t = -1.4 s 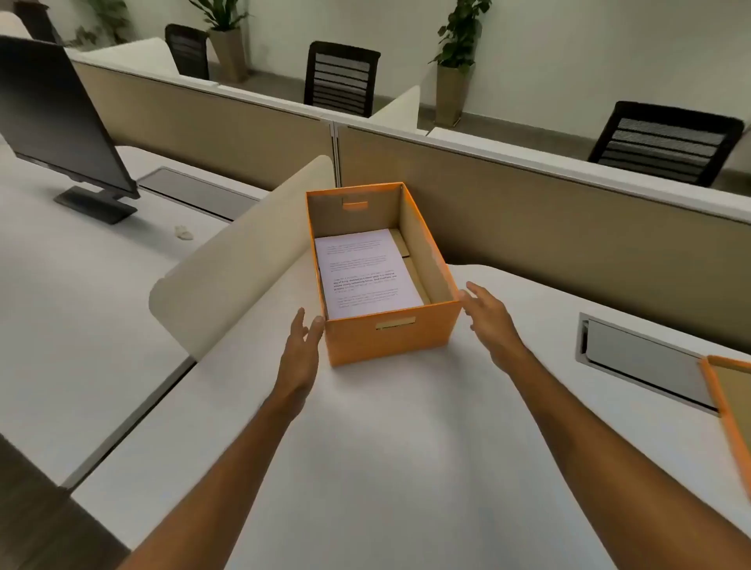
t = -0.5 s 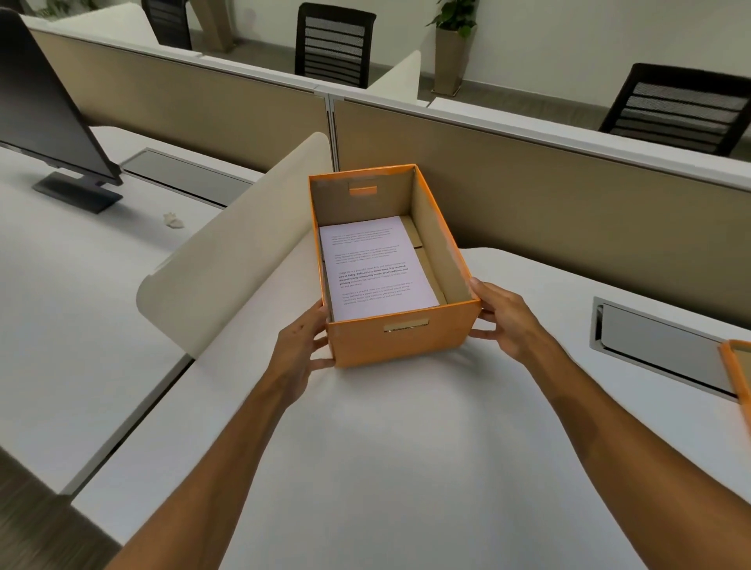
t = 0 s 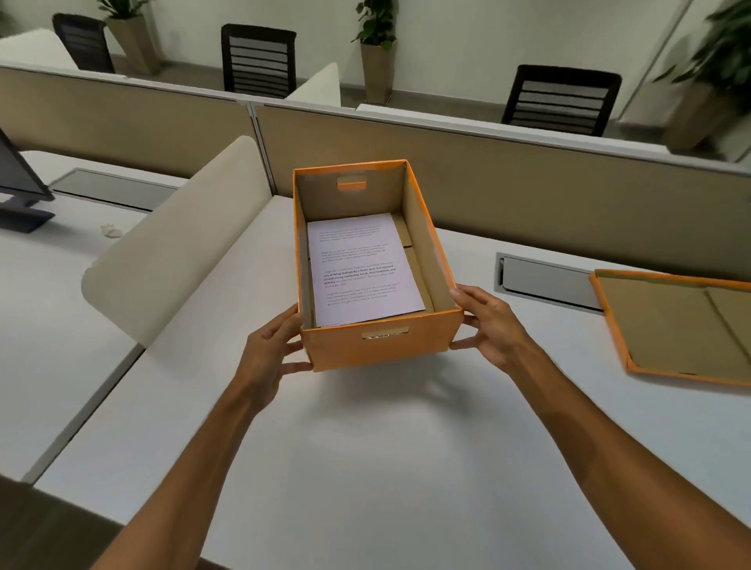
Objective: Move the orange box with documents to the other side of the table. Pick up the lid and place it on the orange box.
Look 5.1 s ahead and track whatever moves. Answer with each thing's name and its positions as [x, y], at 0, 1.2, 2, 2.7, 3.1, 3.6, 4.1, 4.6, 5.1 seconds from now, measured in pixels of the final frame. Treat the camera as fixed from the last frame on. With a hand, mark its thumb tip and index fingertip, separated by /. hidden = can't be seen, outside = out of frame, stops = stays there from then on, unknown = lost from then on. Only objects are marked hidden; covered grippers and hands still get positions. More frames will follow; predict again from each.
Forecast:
orange box with documents: [371, 268] [518, 452] [472, 428] stops
left hand: [300, 310]/[307, 304] [433, 569]/[439, 538] outside/[418, 531] outside outside outside [728, 376]/[677, 348] [664, 361]/[626, 349] [685, 345]/[649, 328]
right hand: [452, 290]/[448, 287] outside outside outside outside outside outside outside outside

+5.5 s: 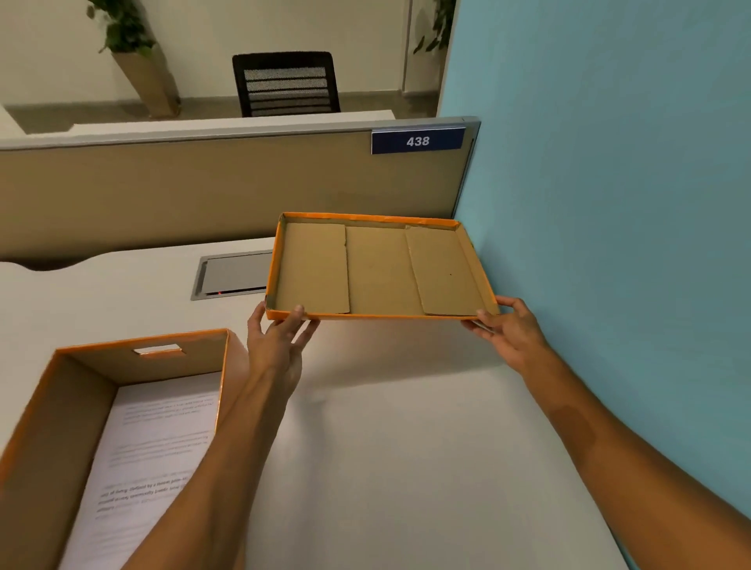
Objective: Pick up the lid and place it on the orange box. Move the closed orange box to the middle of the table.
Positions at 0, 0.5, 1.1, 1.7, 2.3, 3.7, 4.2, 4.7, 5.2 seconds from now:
orange box lid: [379, 268] [353, 318] [238, 375] [67, 350] [89, 357] [127, 481] [137, 474] [145, 468] [170, 466]
left hand: [304, 315]/[279, 302] [268, 410]/[225, 379] outside outside outside outside outside outside outside
right hand: [475, 320]/[487, 301] [495, 410]/[503, 382] [321, 560]/[340, 501] outside outside/[130, 550] outside/[187, 559] outside/[200, 547] [165, 564]/[221, 513] [187, 398]/[223, 378]

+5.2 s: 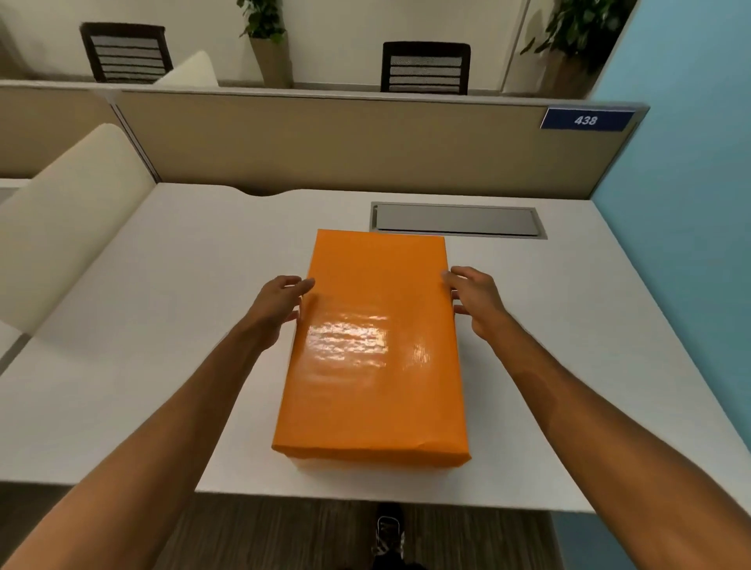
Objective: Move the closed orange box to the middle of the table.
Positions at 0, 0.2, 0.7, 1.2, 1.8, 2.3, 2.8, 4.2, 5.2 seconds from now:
orange box with documents: [375, 358] [375, 358] [375, 358] [375, 358] [375, 358] [375, 358] [378, 358] [209, 237] [186, 223]
orange box lid: [377, 338] [376, 341] [379, 346] [379, 346] [378, 340] [375, 337] [377, 341] [173, 197] [151, 182]
left hand: [313, 276]/[302, 278] [314, 256]/[310, 263] [318, 246]/[318, 261] [317, 246]/[316, 261] [312, 292]/[303, 284] [298, 347]/[295, 337] [300, 358]/[299, 342] [102, 209]/[112, 205] [92, 188]/[101, 187]
right hand: [444, 269]/[452, 268] [441, 250]/[445, 250] [440, 243]/[441, 242] [438, 243]/[442, 243] [449, 292]/[449, 295] [453, 344]/[458, 336] [449, 367]/[454, 346] [227, 210]/[248, 206] [191, 192]/[214, 189]

